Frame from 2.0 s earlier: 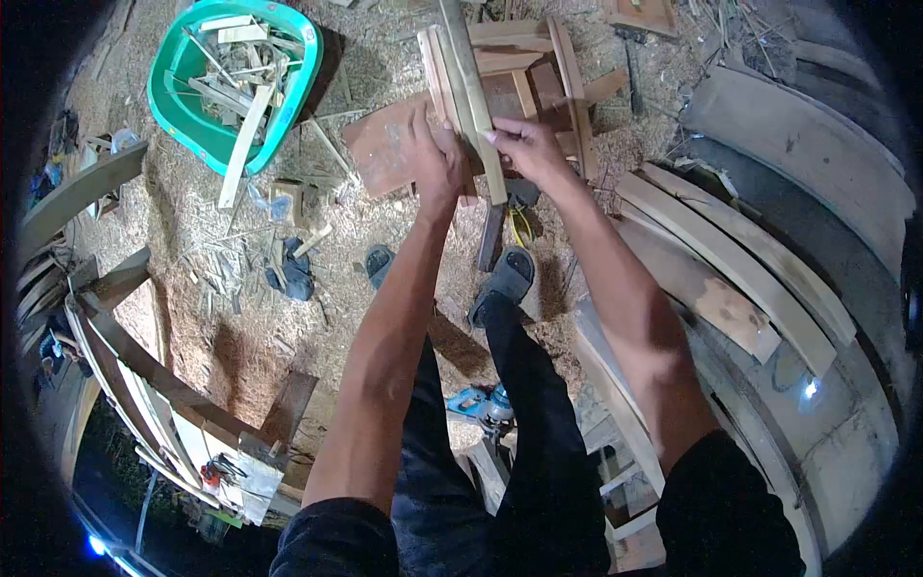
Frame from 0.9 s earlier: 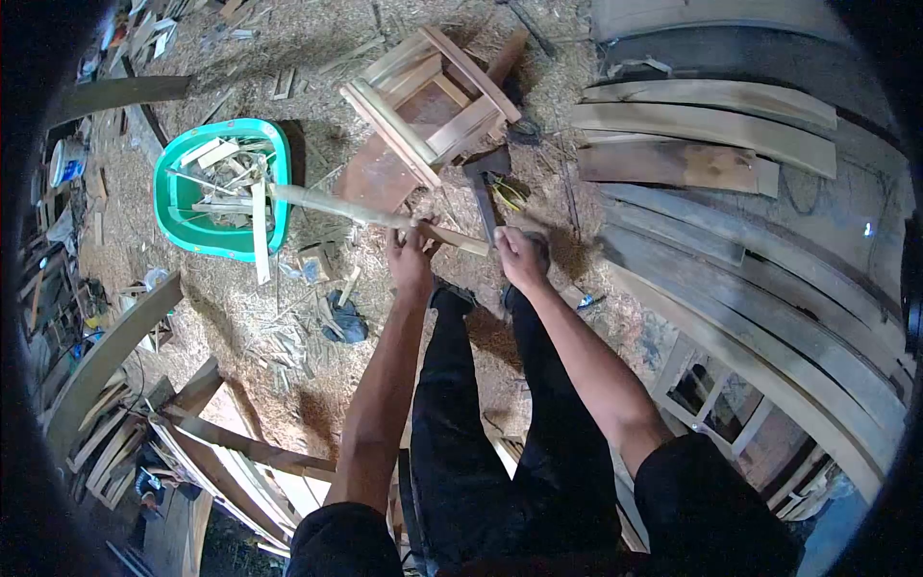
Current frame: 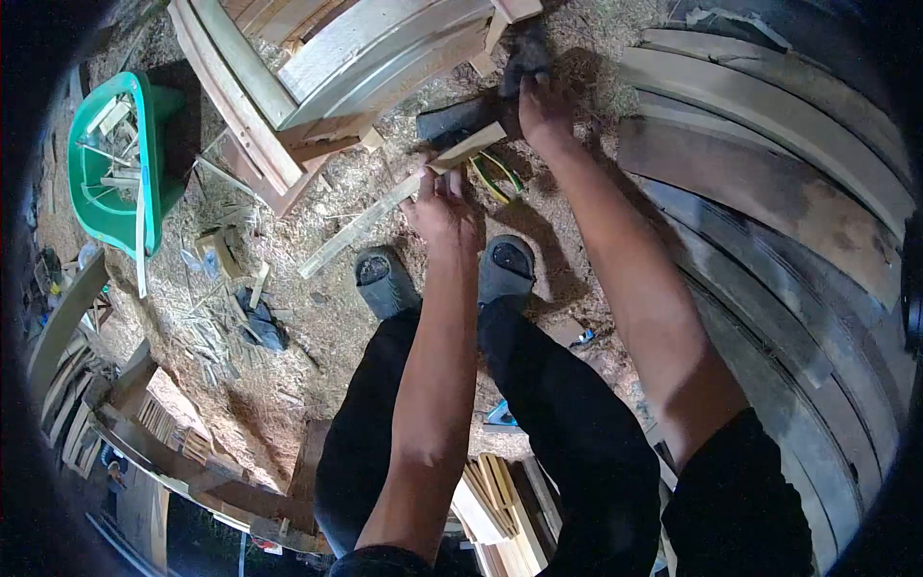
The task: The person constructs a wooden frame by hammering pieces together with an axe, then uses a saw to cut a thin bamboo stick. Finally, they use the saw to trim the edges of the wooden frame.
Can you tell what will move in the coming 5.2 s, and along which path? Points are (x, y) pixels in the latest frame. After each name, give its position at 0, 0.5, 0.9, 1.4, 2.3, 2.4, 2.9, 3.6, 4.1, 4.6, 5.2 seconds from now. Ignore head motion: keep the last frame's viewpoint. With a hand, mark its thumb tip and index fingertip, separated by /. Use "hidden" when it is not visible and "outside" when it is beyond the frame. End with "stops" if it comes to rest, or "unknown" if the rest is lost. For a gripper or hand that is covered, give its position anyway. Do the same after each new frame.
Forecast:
thin pale wooden strip: (401, 193) (358, 314) hidden hidden hidden hidden hidden (244, 27) (237, 10) (231, 2) (227, 3)
hand saw: (528, 61) (652, 217) hidden hidden hidden hidden hidden hidden hidden hidden hidden
left hand: (421, 168)/(410, 167) (375, 285)/(372, 260) unknown
right hand: (527, 97)/(530, 75) (582, 245)/(586, 245) unknown

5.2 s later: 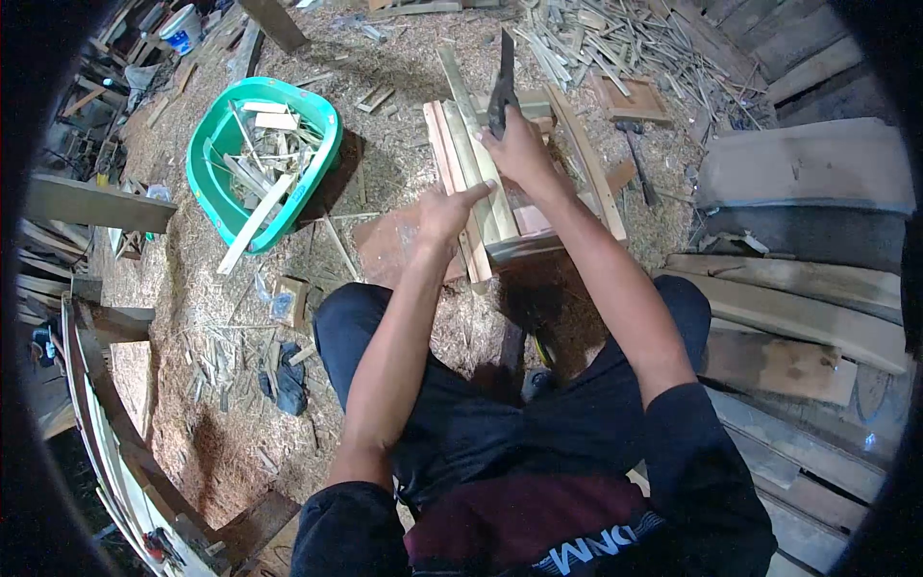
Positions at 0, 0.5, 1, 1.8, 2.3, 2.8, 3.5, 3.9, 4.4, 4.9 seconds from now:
thin pale wooden strip: (482, 147) (478, 142) (478, 142) (482, 147) (480, 145) (512, 117) (550, 99) (577, 104) (574, 79) hidden
hand saw: (503, 87) (503, 60) (463, 42) (413, 84) (408, 89) (442, 44) (490, 45) (519, 54) outside hidden
left hand: (494, 186)/(480, 189) (490, 185)/(489, 192) (489, 189)/(485, 192) (490, 187)/(485, 187) (489, 189)/(485, 185) (489, 182)/(472, 182) (569, 85)/(554, 90) (594, 100)/(580, 93) (596, 72)/(583, 78) unknown
right hand: (477, 132)/(499, 117) (482, 102)/(497, 89) (466, 83)/(472, 62) (464, 88)/(452, 82) (471, 88)/(450, 86) (513, 53)/(494, 47) (564, 79)/(543, 61) (590, 87)/(572, 69) (573, 21)/outside unknown

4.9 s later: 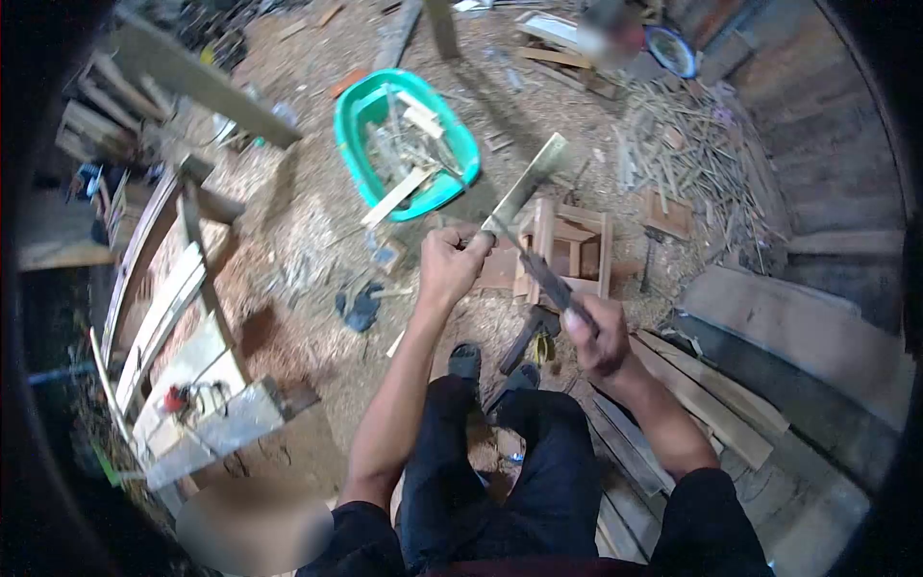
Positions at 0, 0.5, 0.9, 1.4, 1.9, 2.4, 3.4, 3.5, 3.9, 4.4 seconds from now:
thin pale wooden strip: (479, 239) (331, 361) (243, 400) (217, 378) (212, 360) stops
hand saw: (537, 267) (382, 391) (276, 400) (215, 349) (222, 336) (219, 336) stops
left hand: (488, 235)/(486, 244) (327, 346)/(337, 356) (239, 385)/(252, 392) (211, 364)/(220, 364) (208, 346)/(207, 346) stops
right hand: (568, 318)/(570, 315) (403, 430)/(434, 422) (303, 447)/(342, 447) (234, 379)/(240, 383) (231, 347)/(243, 347) (226, 342)/(237, 342) (227, 343)/(239, 341) (221, 342)/(233, 340) stops

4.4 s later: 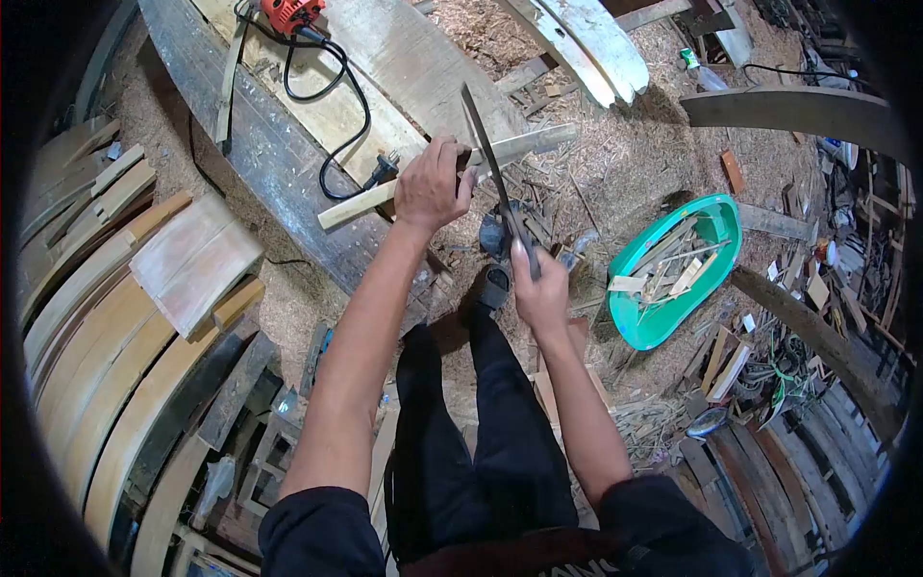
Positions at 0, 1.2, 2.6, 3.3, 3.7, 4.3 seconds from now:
thin pale wooden strip: (446, 166) (443, 170) (442, 170) (473, 134) (467, 115) (399, 171)
hand saw: (503, 195) (499, 192) (496, 178) (559, 175) (555, 179) (548, 195)
left hand: (471, 169)/(462, 148) (471, 171)/(459, 153) (469, 168)/(459, 149) (495, 140)/(493, 119) (488, 118)/(495, 101) (412, 166)/(400, 153)
right hand: (516, 246)/(519, 268) (510, 248)/(514, 268) (508, 234)/(510, 249) (551, 246)/(552, 253) (545, 254)/(547, 257) (534, 273)/(539, 278)

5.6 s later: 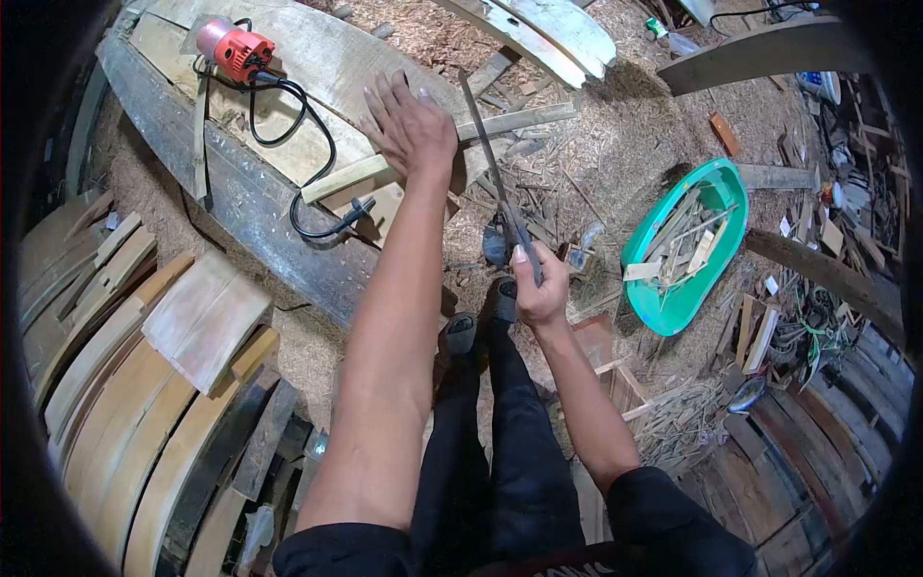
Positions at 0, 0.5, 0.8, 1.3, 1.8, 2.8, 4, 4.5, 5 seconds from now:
hand saw: (500, 190) (500, 197) (494, 175) (509, 220) (495, 176) (508, 220) (510, 219) (489, 157) (498, 177)
right hand: (516, 250)/(516, 262) (514, 262)/(516, 277) (505, 233)/(506, 250) (521, 282)/(520, 295) (510, 237)/(510, 249) (521, 277)/(523, 292) (522, 282)/(521, 291) (505, 218)/(505, 232) (512, 233)/(513, 249)

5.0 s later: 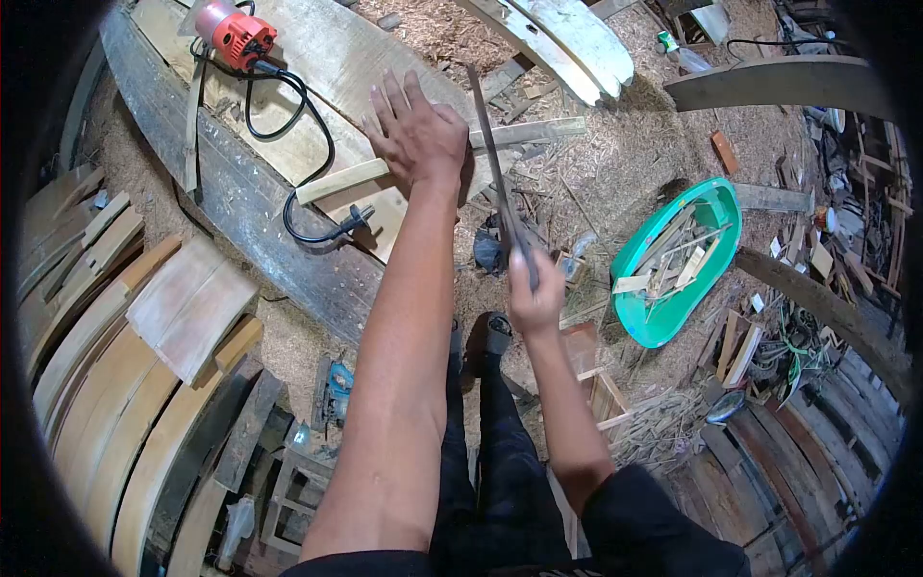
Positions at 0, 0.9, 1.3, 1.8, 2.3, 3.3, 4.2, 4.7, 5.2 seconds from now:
thin pale wooden strip: (438, 150) (439, 151) (439, 151) (441, 149) (440, 149) (456, 138) (459, 125) (459, 123) (470, 111)
hand saw: (503, 195) (509, 240) (507, 213) (510, 235) (507, 237) (518, 196) (526, 182) (556, 170) (571, 251)
left hand: (431, 105)/(408, 71) (432, 108)/(409, 75) (432, 104)/(409, 71) (431, 107)/(409, 74) (430, 105)/(408, 70) (441, 87)/(409, 63) (441, 80)/(405, 52) (441, 79)/(405, 52) (495, 112)/(498, 89)
right hand: (514, 255)/(513, 270) (520, 309)/(518, 319) (517, 281)/(515, 291) (522, 297)/(518, 304) (515, 303)/(516, 312) (519, 260)/(526, 260) (536, 247)/(539, 265) (553, 241)/(557, 265) (563, 322)/(559, 332)

